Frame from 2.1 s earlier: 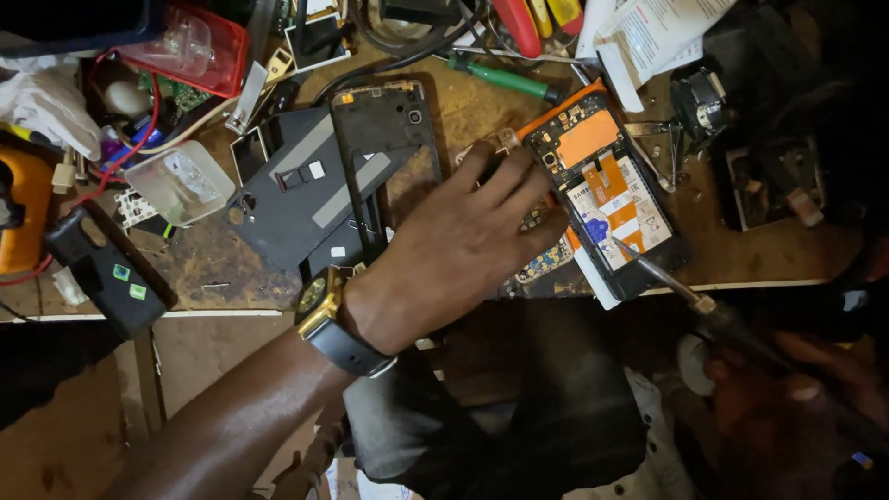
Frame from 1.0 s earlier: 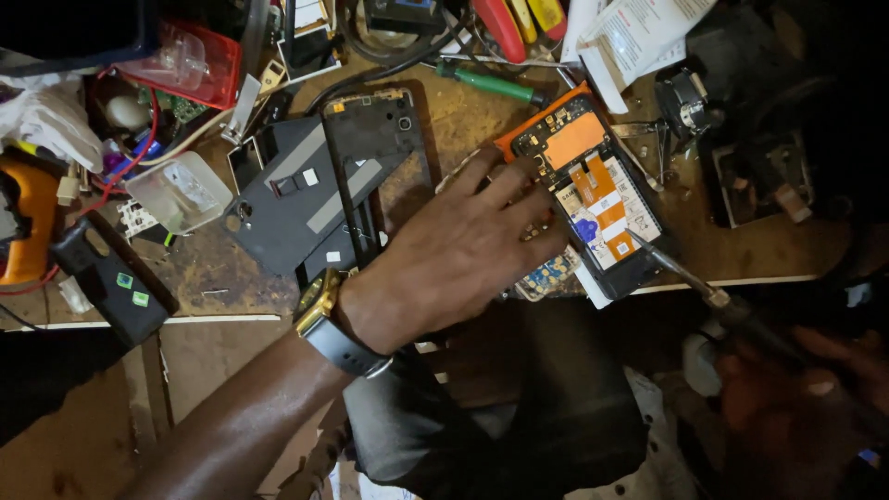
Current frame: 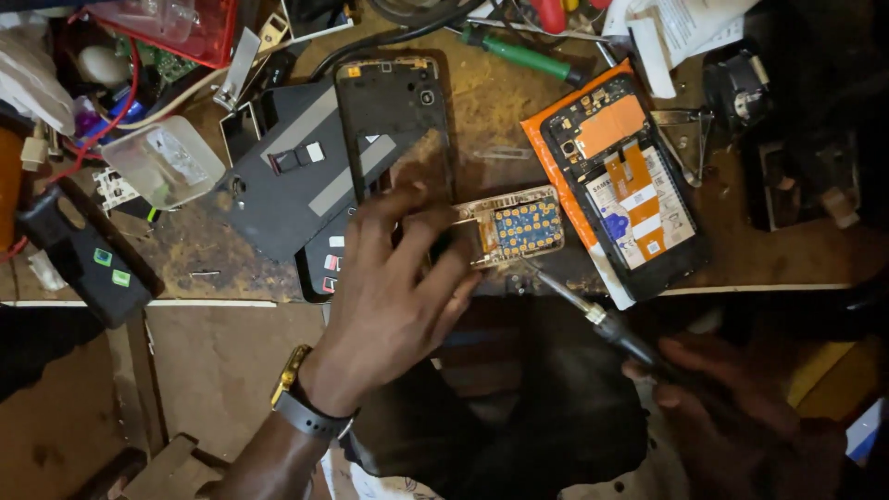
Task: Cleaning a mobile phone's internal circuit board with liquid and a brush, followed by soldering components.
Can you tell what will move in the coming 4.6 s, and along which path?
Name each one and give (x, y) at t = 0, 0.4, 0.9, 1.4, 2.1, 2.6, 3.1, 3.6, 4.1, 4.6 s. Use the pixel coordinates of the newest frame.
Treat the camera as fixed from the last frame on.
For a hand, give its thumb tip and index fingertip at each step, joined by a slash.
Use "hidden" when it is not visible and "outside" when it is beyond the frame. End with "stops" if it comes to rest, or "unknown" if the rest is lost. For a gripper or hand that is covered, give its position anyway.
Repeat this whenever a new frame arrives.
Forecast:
black-handled soldering iron: (621, 337) (611, 334) (609, 331) (607, 332) (604, 340) (604, 340) (615, 347) (605, 348) stops
right hand: (751, 411)/(675, 354) (645, 388)/(659, 348) (641, 383)/(658, 344) (642, 391)/(655, 344) (635, 395)/(637, 352) (630, 393)/(645, 354) (647, 416)/(646, 367) (638, 404)/(649, 364) (637, 408)/(649, 370) (633, 411)/(643, 364)

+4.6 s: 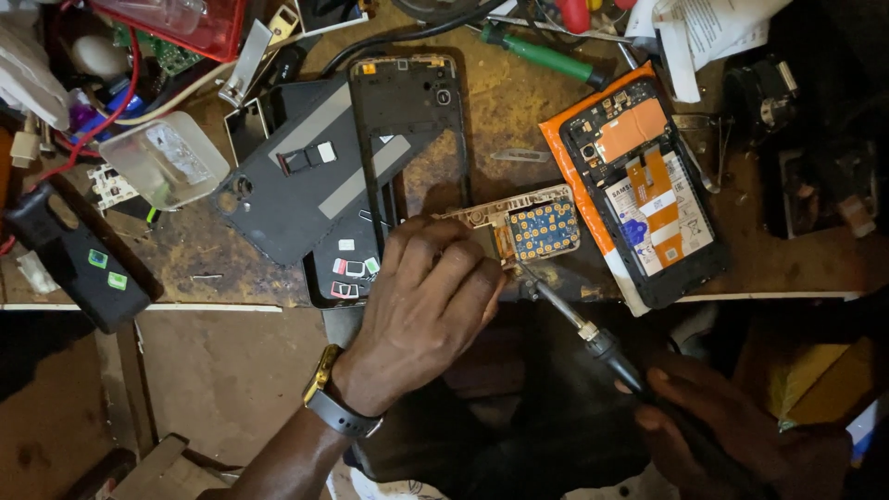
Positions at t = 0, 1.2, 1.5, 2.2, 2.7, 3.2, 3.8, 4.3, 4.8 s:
left hand: (501, 269)/(491, 263) (503, 268)/(492, 260) (502, 268)/(494, 260) (503, 266)/(494, 259) (505, 264)/(494, 260) (507, 265)/(494, 260) (510, 265)/(494, 264) (508, 257)/(492, 263) (510, 254)/(496, 260)

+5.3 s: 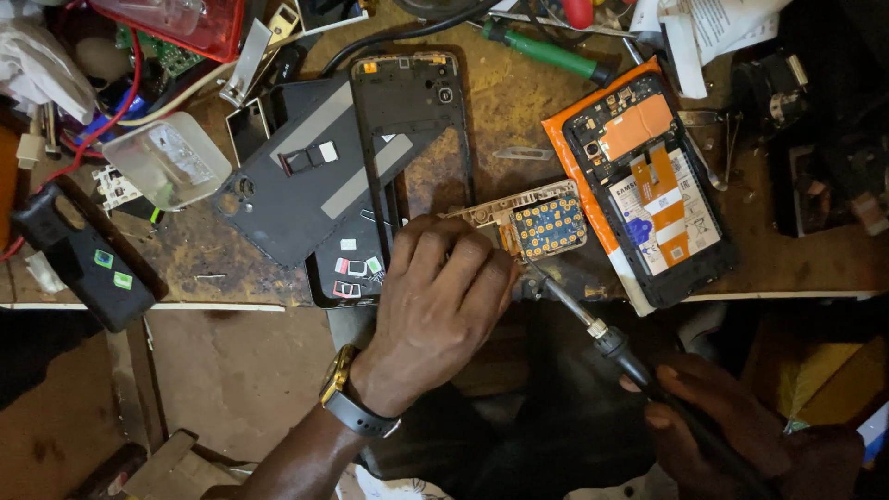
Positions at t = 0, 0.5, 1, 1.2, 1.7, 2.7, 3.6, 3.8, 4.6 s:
black-handled soldering iron: (622, 356) (621, 357) (620, 357) (617, 360) (619, 359) (637, 355) (578, 245) (568, 235) (582, 266)
left hand: (513, 254)/(497, 260) (514, 258)/(498, 261) (513, 254)/(500, 257) (514, 257)/(502, 256) (514, 258)/(502, 258) (514, 276)/(502, 268) (505, 295)/(509, 283) (505, 295)/(506, 284) (520, 287)/(520, 270)
right hand: (653, 413)/(670, 375) (654, 406)/(669, 373) (646, 415)/(656, 380) (641, 417)/(649, 381) (646, 413)/(651, 376) (664, 417)/(682, 376) (552, 305)/(561, 299) (541, 298)/(544, 286) (557, 306)/(548, 287)

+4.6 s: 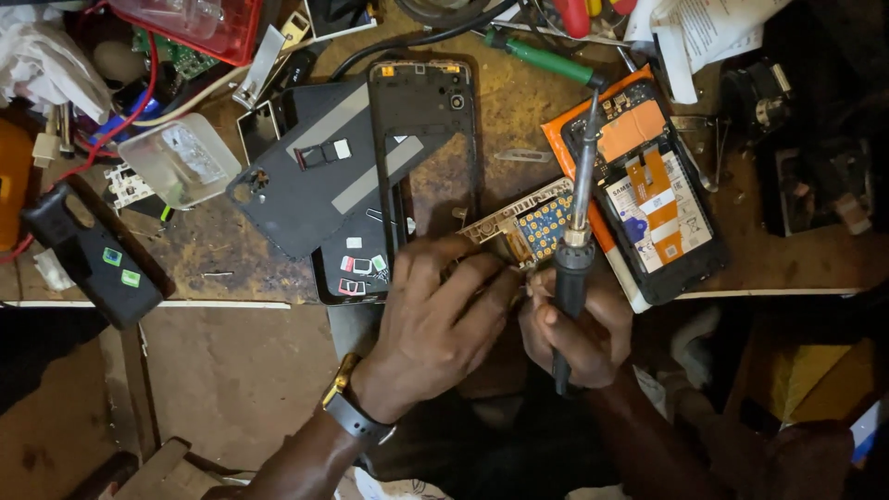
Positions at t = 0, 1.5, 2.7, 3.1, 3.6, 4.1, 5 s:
black-handled soldering iron: (572, 269) (635, 268) (586, 232) (578, 221) (587, 221) (591, 223) (630, 276)
left hand: (513, 289)/(513, 272) (503, 280)/(507, 270) (503, 289)/(508, 283) (506, 292)/(510, 281) (520, 281)/(511, 284) (514, 278)/(512, 292) (516, 273)/(520, 269)
right hand: (548, 308)/(540, 290) (600, 331)/(624, 316) (548, 291)/(561, 276) (541, 280)/(557, 265) (540, 285)/(562, 269) (544, 281)/(566, 267) (627, 329)/(631, 307)

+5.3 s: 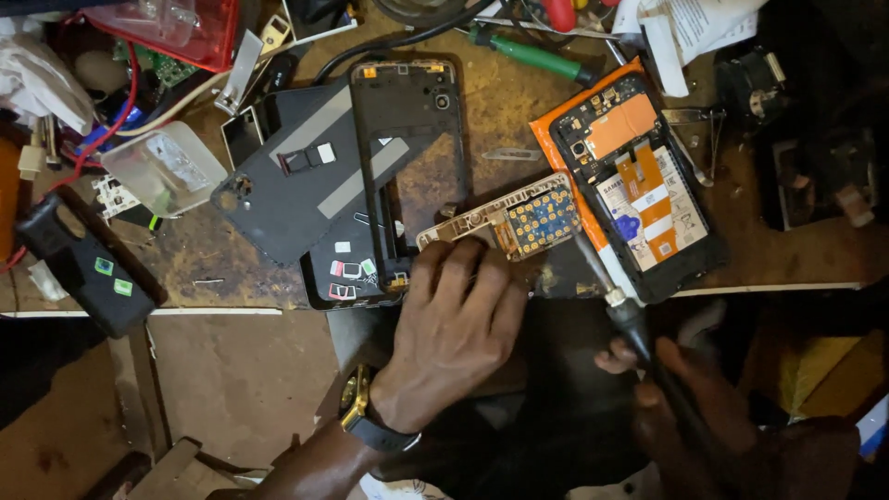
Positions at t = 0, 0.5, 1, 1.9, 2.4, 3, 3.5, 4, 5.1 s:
black-handled soldering iron: (635, 329) (611, 352) (613, 354) (608, 352) (607, 352) (619, 350) stops
right hand: (656, 359)/(625, 349) (630, 411)/(637, 368) (633, 417)/(636, 374) (630, 416)/(629, 369) (628, 408)/(623, 374) (640, 401)/(638, 373) stops

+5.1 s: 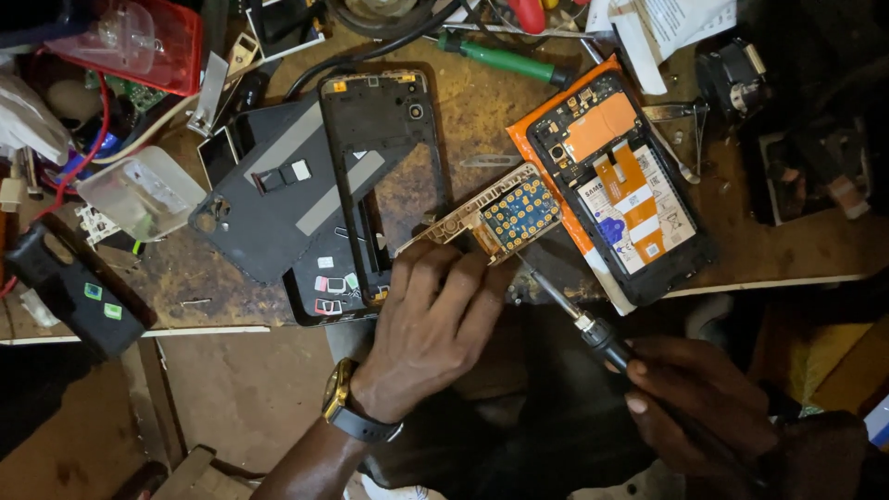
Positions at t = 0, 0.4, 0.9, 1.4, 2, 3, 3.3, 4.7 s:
black-handled soldering iron: (608, 347) (611, 348) (624, 342) (550, 230) (566, 235) (567, 239) (545, 242) (561, 245)
left hand: (492, 281)/(507, 262) (503, 275)/(498, 274) (501, 283)/(498, 280) (483, 316)/(496, 301) (492, 299)/(478, 277) (473, 299)/(482, 278) (471, 306)/(477, 290) (478, 299)/(482, 292)
right hand: (633, 400)/(633, 369) (634, 403)/(634, 367) (654, 398)/(635, 362) (522, 307)/(522, 278) (536, 303)/(537, 293) (524, 305)/(535, 294) (508, 307)/(517, 297) (516, 300)/(529, 300)

